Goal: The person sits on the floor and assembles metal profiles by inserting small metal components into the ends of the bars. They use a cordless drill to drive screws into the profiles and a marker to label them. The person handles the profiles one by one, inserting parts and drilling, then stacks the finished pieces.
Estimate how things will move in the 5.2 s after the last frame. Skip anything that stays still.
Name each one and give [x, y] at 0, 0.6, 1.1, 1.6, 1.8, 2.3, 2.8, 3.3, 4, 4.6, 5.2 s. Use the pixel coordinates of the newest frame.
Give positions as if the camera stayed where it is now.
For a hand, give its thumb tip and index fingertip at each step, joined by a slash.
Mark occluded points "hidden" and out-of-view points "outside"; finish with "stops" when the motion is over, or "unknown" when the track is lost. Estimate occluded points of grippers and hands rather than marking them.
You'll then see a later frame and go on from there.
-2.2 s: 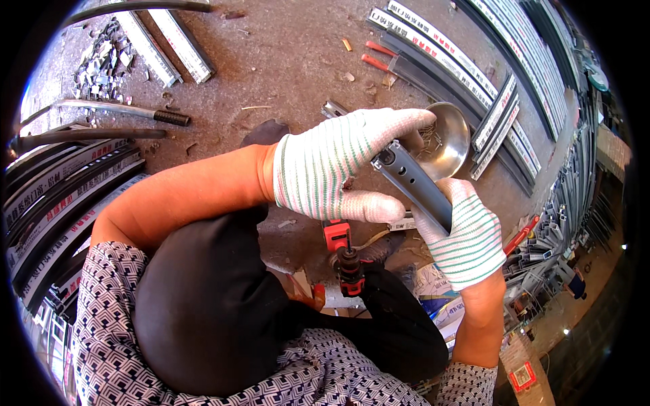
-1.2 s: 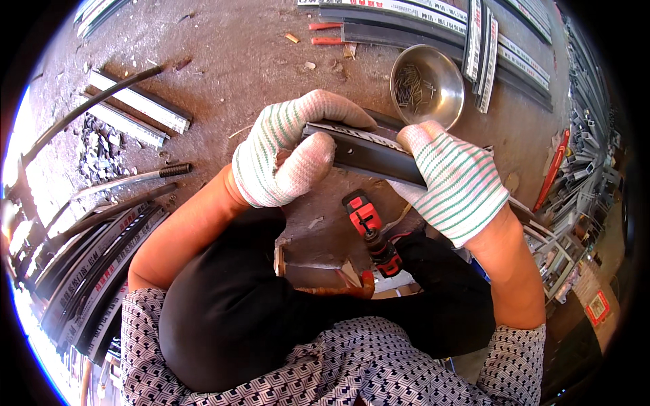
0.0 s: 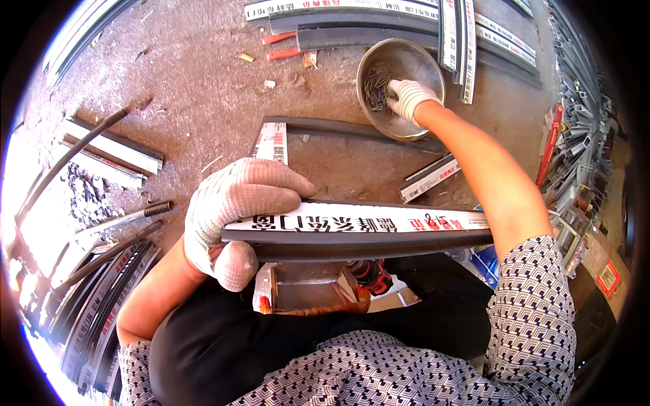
dark U-shaped metal frame with printed white film: [355, 229] [353, 222] [348, 214] [351, 204] [349, 208] [330, 212] [341, 207] [325, 220] [335, 205] [361, 207] [366, 210]
red and black cordless drill: [371, 275] [371, 275] [371, 275] [371, 275] [371, 275] [371, 275] [371, 275] [371, 275] [354, 253] [422, 324] [506, 366]
small metal screw: hidden hidden hidden [297, 343] [286, 268] [282, 268] [278, 268] [274, 268] [293, 236] [257, 312] [341, 227]
left hand: [261, 254]/[293, 199] [256, 255]/[290, 198] [261, 230]/[293, 183] [271, 192]/[306, 152] [274, 192]/[314, 156] [278, 204]/[302, 166] [275, 196]/[303, 159] [260, 210]/[302, 163] [259, 201]/[303, 154] [267, 202]/[304, 159] [267, 209]/[300, 158]
right hand: [391, 104]/[395, 97] [373, 99]/[377, 89] [396, 92]/[398, 88] [400, 301]/[403, 291] [354, 235]/[357, 226] [335, 235]/[341, 229] [336, 238]/[342, 230] [379, 244]/[379, 231] [360, 231]/[354, 237] [409, 322]/[414, 302] [478, 328]/[488, 292]

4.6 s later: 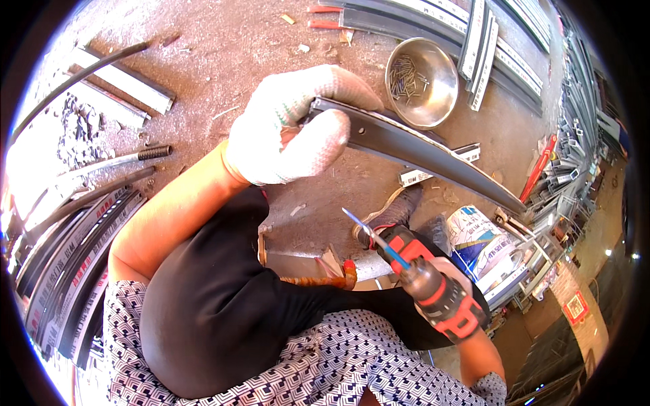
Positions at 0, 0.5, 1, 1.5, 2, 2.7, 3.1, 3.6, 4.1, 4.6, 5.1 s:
dark U-shaped metal frame with printed white film: [418, 152] [422, 156] [425, 155] [423, 151] [414, 146] [423, 148] [426, 151] [430, 159] [420, 149] [423, 147] [423, 143]
red and black cordless drill: [433, 288] [527, 309] [543, 304] [539, 290] [571, 304] [586, 312] [587, 308] [553, 334] [549, 330] [545, 335] [553, 323]
small metal screw: [351, 216] [424, 153] [388, 146] [381, 139] hidden hidden hidden hidden [395, 126] [402, 122] [404, 118]
left hand: [345, 125]/[363, 106] [345, 130]/[360, 105] [354, 127]/[367, 106] [347, 127]/[368, 107] [360, 135]/[370, 107] [371, 137]/[374, 101] [375, 143]/[373, 101] [382, 151]/[377, 99] [376, 159]/[375, 99] [381, 154]/[378, 96] [381, 149]/[375, 94]
right hand: [410, 293]/[417, 272] [489, 288]/[497, 257] [500, 278]/[508, 237] [509, 277]/[518, 234] [523, 274]/[533, 221] [547, 271]/[558, 211] [552, 274]/[563, 211] [546, 270]/[559, 207] [543, 267]/[554, 204] [545, 274]/[557, 212] [549, 273]/[562, 209]

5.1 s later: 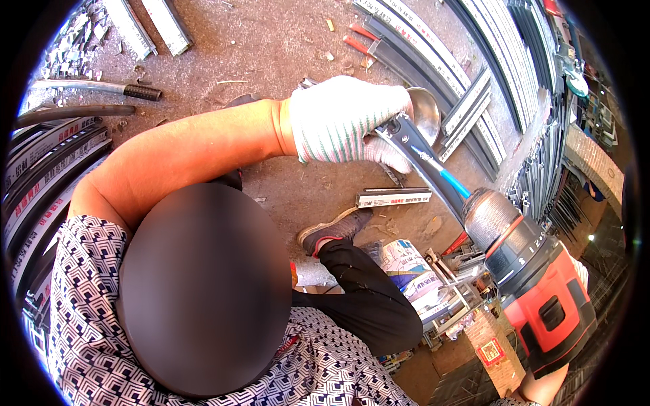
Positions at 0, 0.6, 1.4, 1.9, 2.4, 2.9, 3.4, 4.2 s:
dark U-shaped metal frame with printed white film: [427, 175] [419, 167] [415, 174] [410, 187] [432, 201] [450, 209] [451, 215] [464, 218]
red and black cordless drill: [529, 276] [518, 266] [493, 290] [469, 303] [467, 322] [398, 287] [345, 199] [330, 220]
left hand: [391, 168]/[404, 126] [387, 170]/[401, 126] [385, 179]/[400, 140] [379, 188]/[397, 155] [381, 184]/[397, 148] [381, 154]/[401, 131] [386, 158]/[396, 127] [420, 180]/[434, 156]
right hand: [506, 276]/[521, 236] [499, 268]/[514, 228] [499, 285]/[517, 248] [480, 299]/[499, 264] [490, 311]/[502, 282] [389, 289]/[392, 270] [321, 188]/[318, 172] [333, 197]/[334, 193]

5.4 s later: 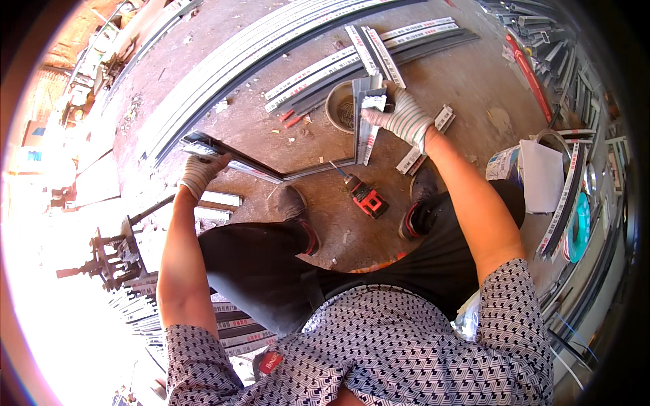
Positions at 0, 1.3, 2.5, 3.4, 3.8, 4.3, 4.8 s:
dark U-shaped metal frame with printed white film: [315, 168] [323, 166] [334, 165] stops
straight dark metal profile: [411, 157] [411, 157] [411, 157] [425, 139] [428, 139] [436, 108] [421, 27]
left hand: [230, 158]/[226, 156] [200, 155]/[202, 151] [435, 214]/[443, 180] [436, 205]/[442, 179] [420, 209]/[420, 190] [438, 196]/[437, 183] [396, 66]/[389, 51]
right hand: [362, 114]/[367, 91] [358, 108]/[359, 101] [407, 69]/[400, 74] [410, 153]/[423, 160] [404, 161]/[427, 165] [423, 124]/[430, 122] [445, 105]/[443, 73]

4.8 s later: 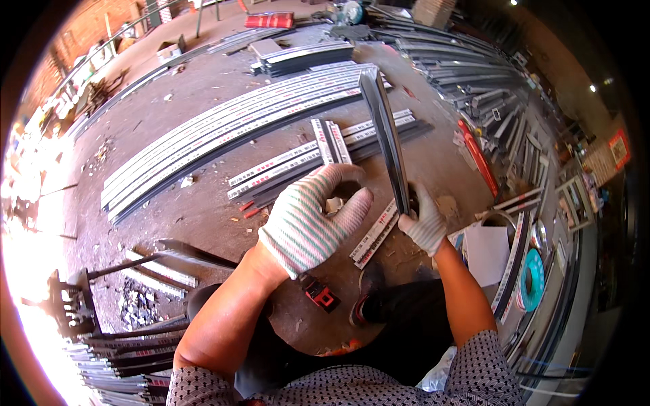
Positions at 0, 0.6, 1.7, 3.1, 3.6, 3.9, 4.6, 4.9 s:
straight dark metal profile: [388, 142] [336, 168] [312, 170] [322, 185] [273, 183] [254, 176] [225, 159] [235, 158]
clear plastic bag of black parts: [436, 275] [436, 275] [436, 275] [436, 275] [436, 275] [443, 297] [434, 305] [436, 307]
left hand: [363, 201]/[359, 182] [335, 170]/[330, 144] [316, 177]/[308, 136] [310, 161]/[323, 158] [220, 130]/[236, 124] [200, 124]/[218, 132] [183, 125]/[191, 130] [198, 124]/[201, 125]
right hand: [400, 215]/[401, 185] [379, 255]/[357, 216] [360, 246]/[354, 212] [360, 251]/[353, 221] [439, 234]/[432, 227] [470, 293]/[466, 294] [441, 306]/[444, 310] [447, 311]/[445, 314]

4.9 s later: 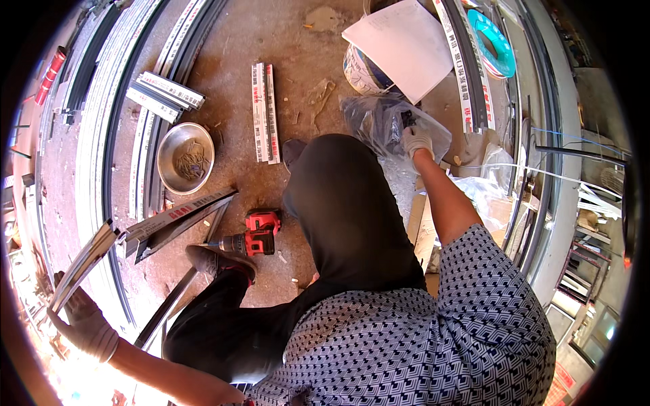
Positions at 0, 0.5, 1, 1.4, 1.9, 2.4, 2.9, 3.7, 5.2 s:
right hand: [406, 126]/[407, 129] [396, 120]/[403, 124] [371, 120]/[382, 115] [371, 122]/[378, 115] [380, 127]/[380, 118] [387, 124]/[398, 121] [380, 130]/[390, 113] [380, 124]/[374, 116] [377, 126]/[378, 118]

